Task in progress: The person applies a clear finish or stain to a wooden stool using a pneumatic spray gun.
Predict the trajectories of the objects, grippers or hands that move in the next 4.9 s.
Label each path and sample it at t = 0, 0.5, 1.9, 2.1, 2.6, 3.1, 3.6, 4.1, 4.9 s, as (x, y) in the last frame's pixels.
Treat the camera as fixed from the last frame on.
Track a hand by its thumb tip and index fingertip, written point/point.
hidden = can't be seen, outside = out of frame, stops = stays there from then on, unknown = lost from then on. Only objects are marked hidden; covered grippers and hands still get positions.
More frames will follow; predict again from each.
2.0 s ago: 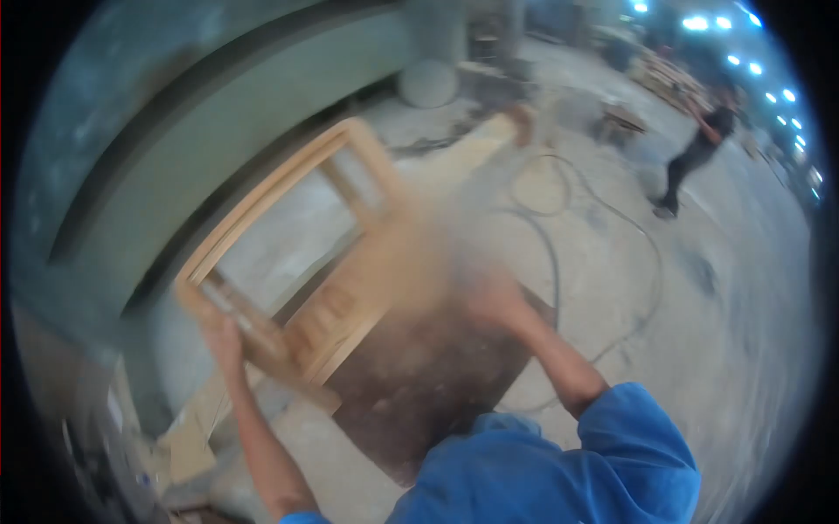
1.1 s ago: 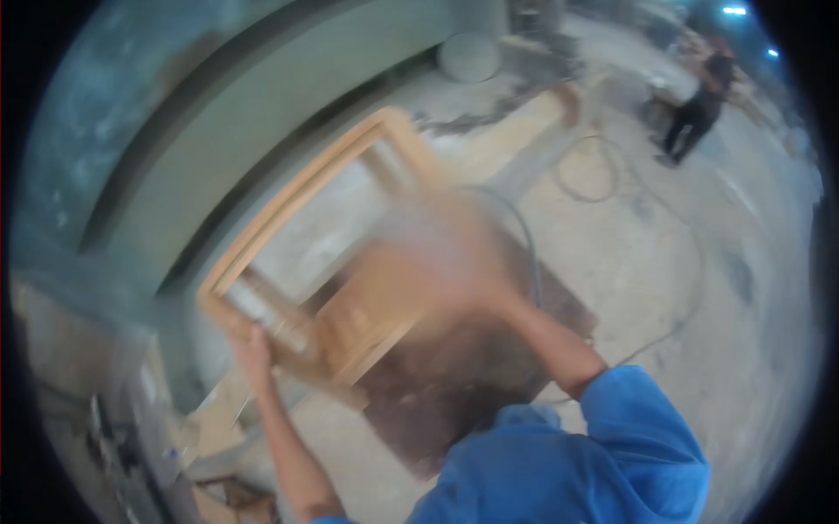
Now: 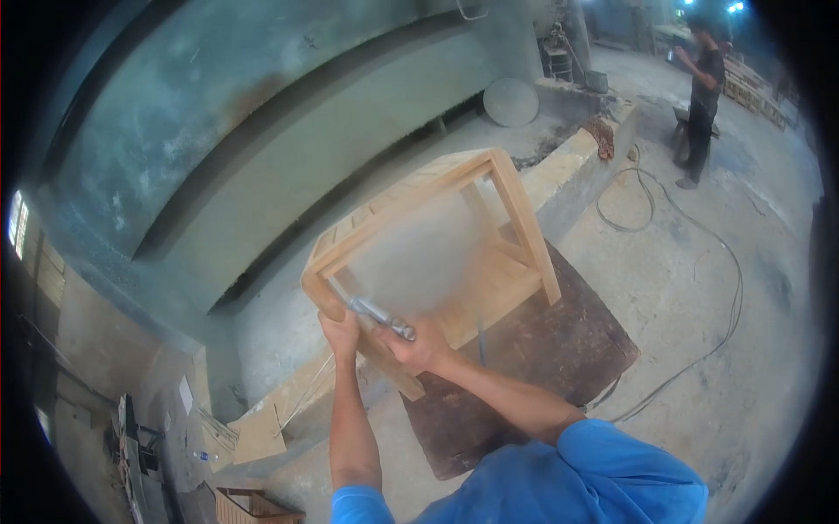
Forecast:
slatted wooden stool: (430, 262) (429, 266) (463, 281) (488, 279) (523, 276) (523, 284) (518, 280) (505, 281) (505, 277)
metal spray gun with hose: (380, 317) (474, 299) (685, 353) (706, 345) (730, 330) stops
left hand: (350, 306)/(334, 302) (347, 309)/(333, 303) (404, 370)/(382, 366) (529, 375)/(505, 357) (573, 367)/(538, 352) (560, 375)/(520, 363) (548, 373)/(510, 363) (535, 379)/(502, 369) (580, 430)/(558, 418)
right hand: (379, 332)/(383, 303) (457, 306)/(465, 279) (685, 364)/(685, 336) (706, 356)/(705, 330) (730, 339)/(725, 316) stops

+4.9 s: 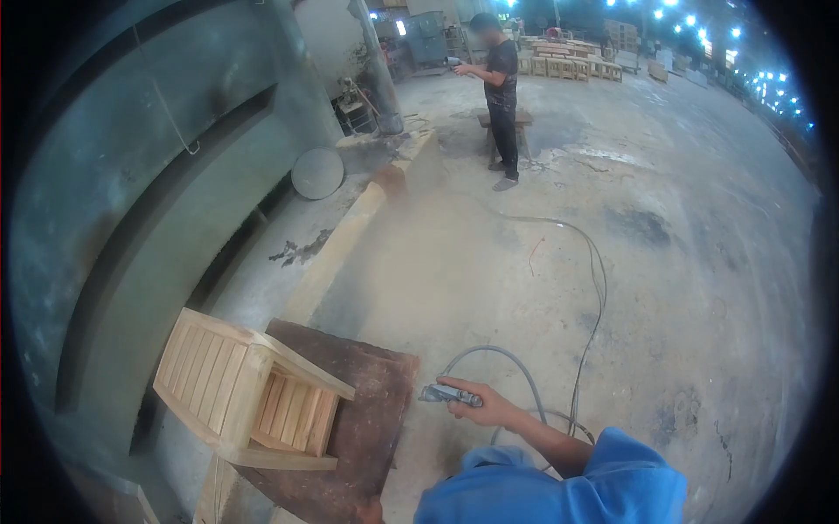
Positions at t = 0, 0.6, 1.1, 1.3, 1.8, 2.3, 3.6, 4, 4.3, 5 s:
metal spray gun with hose: (450, 396) (449, 395) (447, 396) (448, 396) (447, 397) (446, 400) (437, 403) (428, 406) (419, 413) (368, 415)
left hand: (377, 496)/(357, 488) (383, 488)/(370, 485) (387, 483)/(374, 480) (387, 481)/(375, 479) (389, 479)/(378, 477) (390, 480)/(381, 478) (386, 486)/(379, 485) (382, 498)/(378, 497) (385, 511)/(383, 510) outside
right hand: (450, 407)/(439, 380) (448, 407)/(437, 380) (446, 407)/(436, 381) (446, 407)/(435, 381) (445, 409)/(434, 381) (444, 411)/(434, 384) (437, 416)/(431, 391) (426, 418)/(423, 393) (420, 425)/(415, 403) (360, 418)/(349, 396)

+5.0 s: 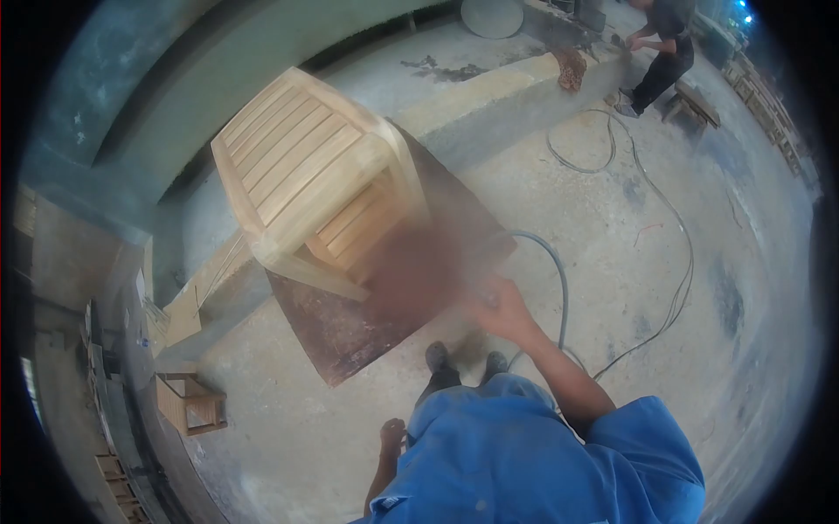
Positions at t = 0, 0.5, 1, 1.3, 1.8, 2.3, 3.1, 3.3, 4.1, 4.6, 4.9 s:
metal spray gun with hose: (472, 296) (361, 272) (384, 273) (436, 260) (453, 244) (437, 234) (527, 215) (454, 298) (454, 315) (362, 313) (509, 267)
left hand: (403, 421)/(400, 416) (362, 396)/(360, 394) (343, 333)/(340, 325) (326, 286)/(307, 272) (329, 296)/(309, 282) (328, 296)/(309, 283) (356, 327)/(341, 312) (367, 341)/(354, 329) (332, 382)/(325, 379) (325, 308)/(318, 298) (325, 281)/(305, 269)
right hand: (461, 295)/(464, 260) (363, 284)/(366, 252) (375, 282)/(384, 249) (411, 276)/(428, 217) (431, 261)/(440, 200) (424, 259)/(428, 188) (511, 248)/(521, 190) (460, 334)/(446, 263) (449, 329)/(446, 300) (374, 350)/(353, 281) (473, 285)/(503, 229)

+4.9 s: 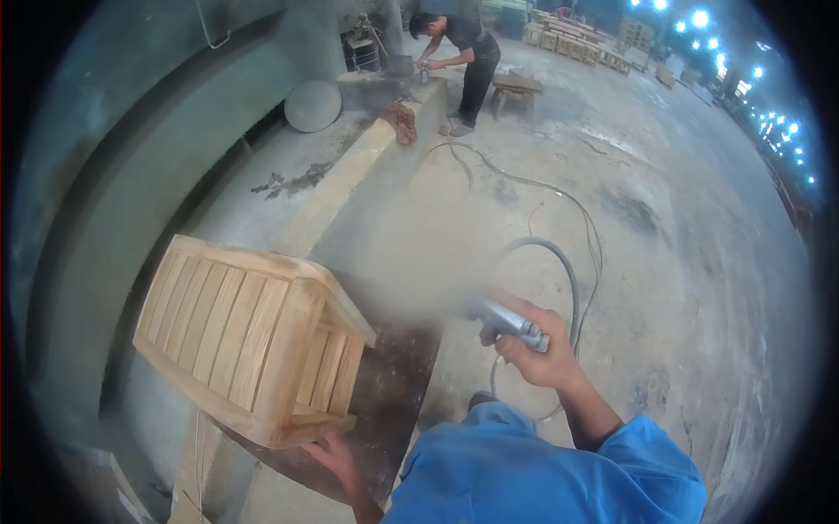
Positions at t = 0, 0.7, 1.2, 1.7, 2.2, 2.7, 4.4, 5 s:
slatted wooden stool: (256, 343) (193, 311) (166, 305) (169, 308) (175, 309) (178, 291) (202, 328) (223, 335)
metal spray gun with hose: (505, 321) (420, 327) (369, 340) (372, 330) (317, 364) (342, 295) (194, 25) hidden
left hand: (323, 430)/(296, 429) (149, 352)/(157, 358) (122, 320)/(128, 340) (138, 326)/(138, 345) (143, 324)/(141, 341) (148, 326)/(143, 331) (291, 382)/(272, 399) (327, 373)/(307, 386)
right hand: (489, 350)/(482, 299) (422, 343)/(416, 311) (370, 360)/(353, 322) (368, 349)/(362, 320) (320, 376)/(313, 352) (331, 295)/(332, 281) (188, 34)/(188, 34) (167, 190)/(172, 207)

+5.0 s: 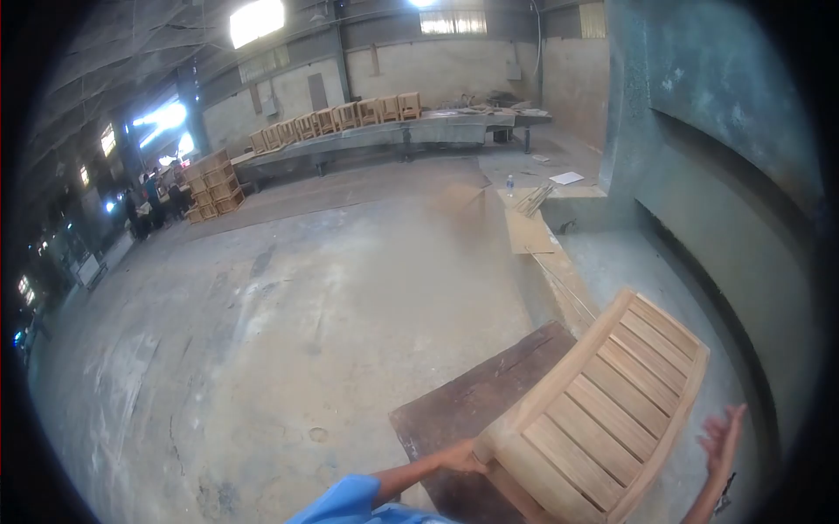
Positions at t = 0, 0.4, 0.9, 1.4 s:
slatted wooden stool: (593, 419) (593, 438) (505, 463) (421, 352)
left hand: (485, 472)/(498, 451) (522, 422)/(530, 413) (357, 468)/(390, 451) (314, 340)/(353, 349)
right hand: (742, 410)/(730, 410) (686, 400)/(676, 398) (488, 422)/(526, 421) (338, 257)/(367, 263)

